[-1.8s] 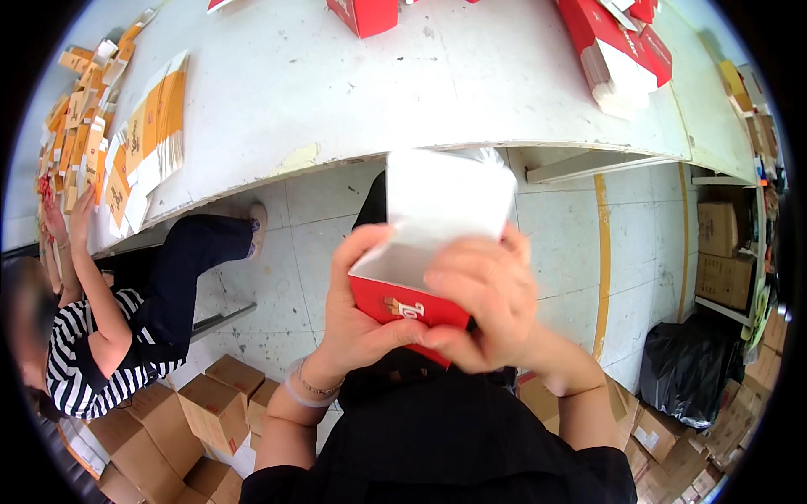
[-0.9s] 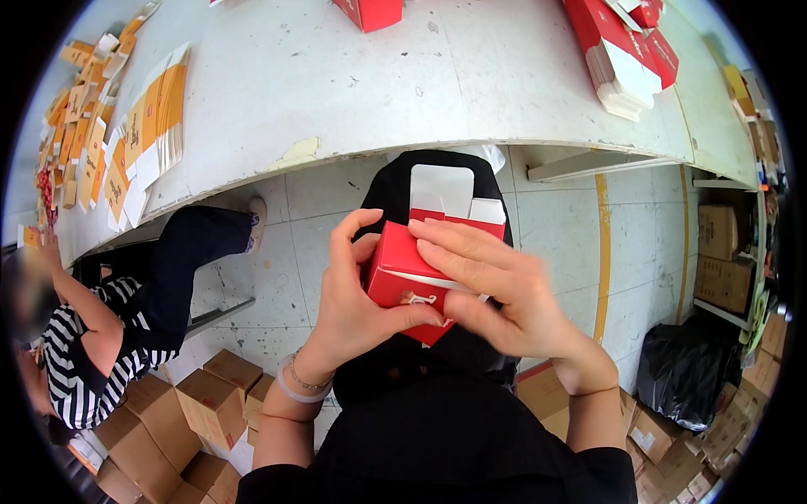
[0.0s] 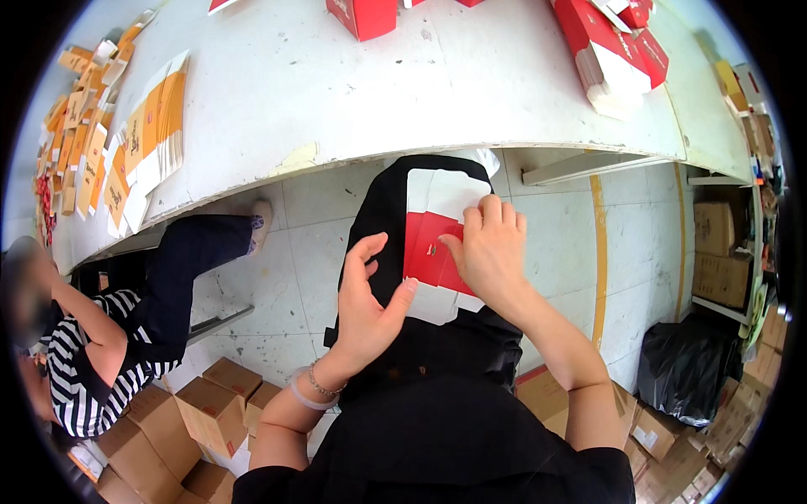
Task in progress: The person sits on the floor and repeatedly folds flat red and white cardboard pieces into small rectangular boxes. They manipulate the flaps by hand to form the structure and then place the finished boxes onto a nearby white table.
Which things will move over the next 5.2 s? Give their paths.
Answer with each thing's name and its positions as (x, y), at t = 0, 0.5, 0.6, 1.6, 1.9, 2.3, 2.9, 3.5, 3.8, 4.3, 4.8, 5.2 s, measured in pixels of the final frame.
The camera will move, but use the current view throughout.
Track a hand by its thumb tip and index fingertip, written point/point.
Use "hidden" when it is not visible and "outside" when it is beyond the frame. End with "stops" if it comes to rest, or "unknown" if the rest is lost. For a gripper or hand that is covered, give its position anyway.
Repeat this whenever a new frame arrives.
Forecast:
red and white cardboard box: (444, 249) (465, 271) (470, 285) (451, 293) (451, 317) hidden hidden hidden hidden hidden hidden hidden
red and white cardboard box: hidden (459, 199) (459, 199) (459, 199) (459, 199) (461, 253) (457, 288) (472, 304) (460, 296) (455, 301) (456, 315) (515, 207)
red and white cardboard box: hidden hidden hidden hidden hidden hidden hidden (488, 233) (488, 233) (488, 233) (488, 233) (464, 257)
left hand: (407, 283)/(382, 237) (480, 301)/(432, 239) (474, 302)/(428, 239) (478, 326)/(418, 227) (450, 323)/(393, 217) (381, 251)/(385, 216) (470, 319)/(393, 220) (474, 350)/(443, 252) (483, 331)/(432, 229) (477, 324)/(423, 227) (471, 326)/(410, 216) (417, 273)/(390, 228)
right hand: (447, 238)/(471, 221) (465, 303)/(489, 294) (490, 298)/(515, 274) (468, 316)/(459, 258) (453, 332)/(422, 280) (459, 256)/(475, 224) (498, 300)/(523, 252) (555, 238)/(494, 218) (478, 293)/(466, 245) (478, 284)/(453, 245) (461, 298)/(437, 252) (459, 249)/(478, 220)

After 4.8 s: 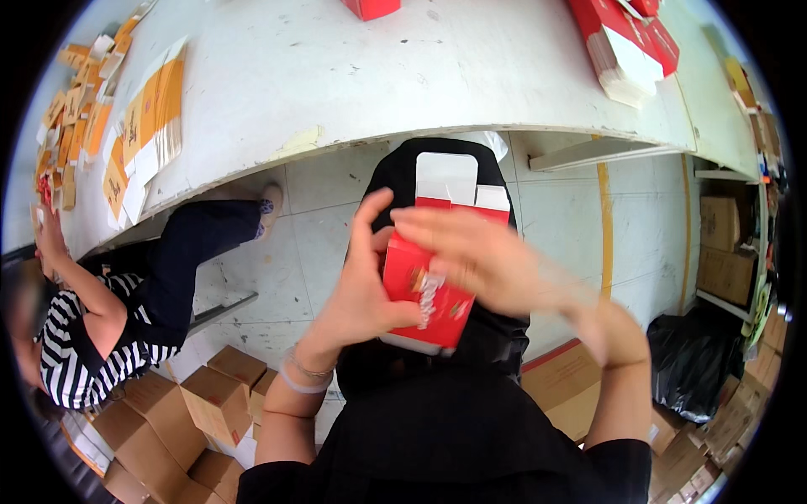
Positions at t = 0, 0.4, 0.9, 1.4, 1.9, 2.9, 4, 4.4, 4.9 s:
red and white cardboard box: (426, 290) (479, 174) (534, 26) stops
red and white cardboard box: (456, 202) (445, 235) (439, 230) (435, 276) (425, 249) (573, 20) hidden hidden hidden
red and white cardboard box: hidden hidden hidden (445, 159) (445, 159) (445, 159) (396, 232) (434, 241) (434, 213)
left hand: (442, 301)/(381, 192) (394, 251)/(369, 208) (448, 291)/(403, 214) (445, 310)/(410, 246) (455, 286)/(391, 205) (309, 269)/(238, 156) (411, 285)/(340, 188) (441, 289)/(407, 208) (462, 261)/(396, 138)
right hand: (430, 272)/(405, 225) (439, 227)/(458, 198) (407, 282)/(421, 257) (437, 290)/(430, 245) (435, 282)/(429, 220) (553, 69)/(511, 69) (405, 291)/(441, 200) (514, 213)/(557, 143) (468, 202)/(465, 143)

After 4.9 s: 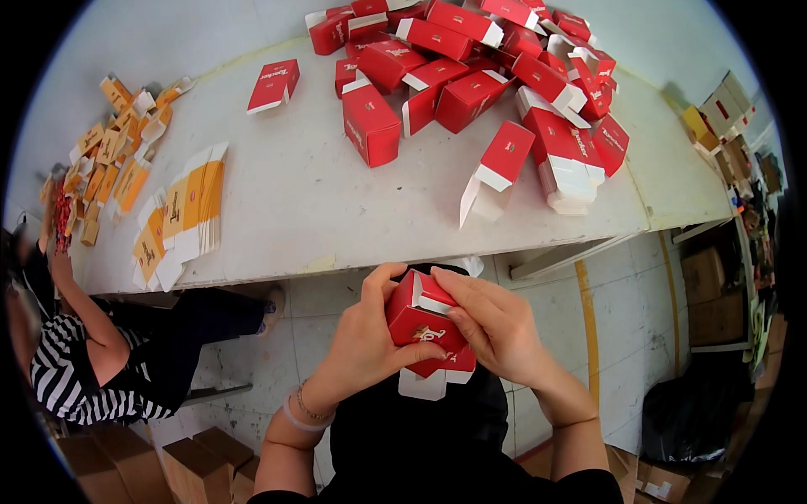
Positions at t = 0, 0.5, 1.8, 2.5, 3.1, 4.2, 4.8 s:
red and white cardboard box: (424, 321) (496, 125) hidden hidden hidden hidden hidden
red and white cardboard box: (441, 369) (441, 369) (426, 369) (414, 348) (411, 352) hidden hidden
red and white cardboard box: hidden hidden hidden (435, 305) (435, 305) (414, 336) (431, 372)
left hand: (444, 354)/(399, 268) (340, 327)/(267, 230) (433, 395)/(408, 339) (442, 373)/(397, 309) (436, 372)/(386, 301) (421, 367)/(386, 309) (427, 409)/(412, 354)
right hand: (447, 312)/(444, 274) (536, 125)/(501, 113) (444, 354)/(454, 327) (429, 356)/(415, 321) (422, 375)/(402, 329) (406, 362)/(426, 335) (495, 290)/(458, 285)

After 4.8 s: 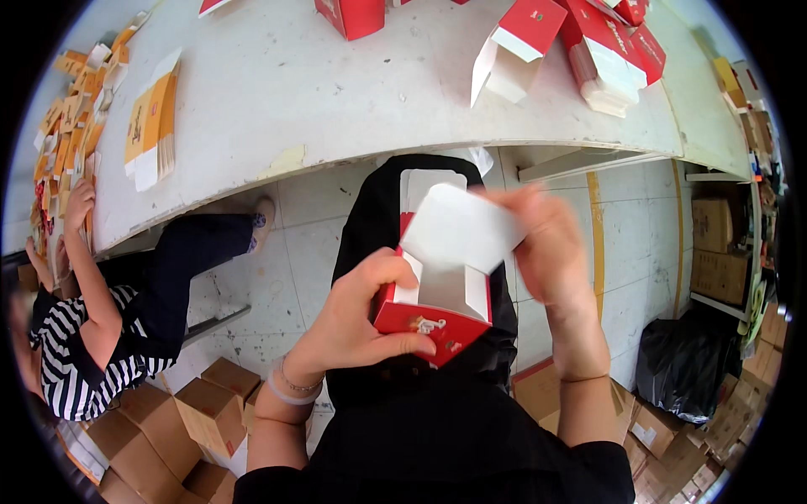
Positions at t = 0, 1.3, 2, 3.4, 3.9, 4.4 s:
red and white cardboard box: (438, 309) (416, 283) (411, 302) hidden hidden hidden
red and white cardboard box: (419, 195) (419, 195) (419, 195) (442, 246) (423, 297) (386, 333)
left hand: (432, 349)/(412, 281) (431, 325)/(381, 211) (427, 328)/(385, 207) (454, 296)/(409, 225) (438, 331)/(400, 269) (425, 346)/(350, 254)
right hand: (531, 199)/(474, 186) (430, 294)/(407, 240) (424, 299)/(393, 244) (414, 282)/(422, 259) (472, 248)/(460, 218) (414, 313)/(380, 284)

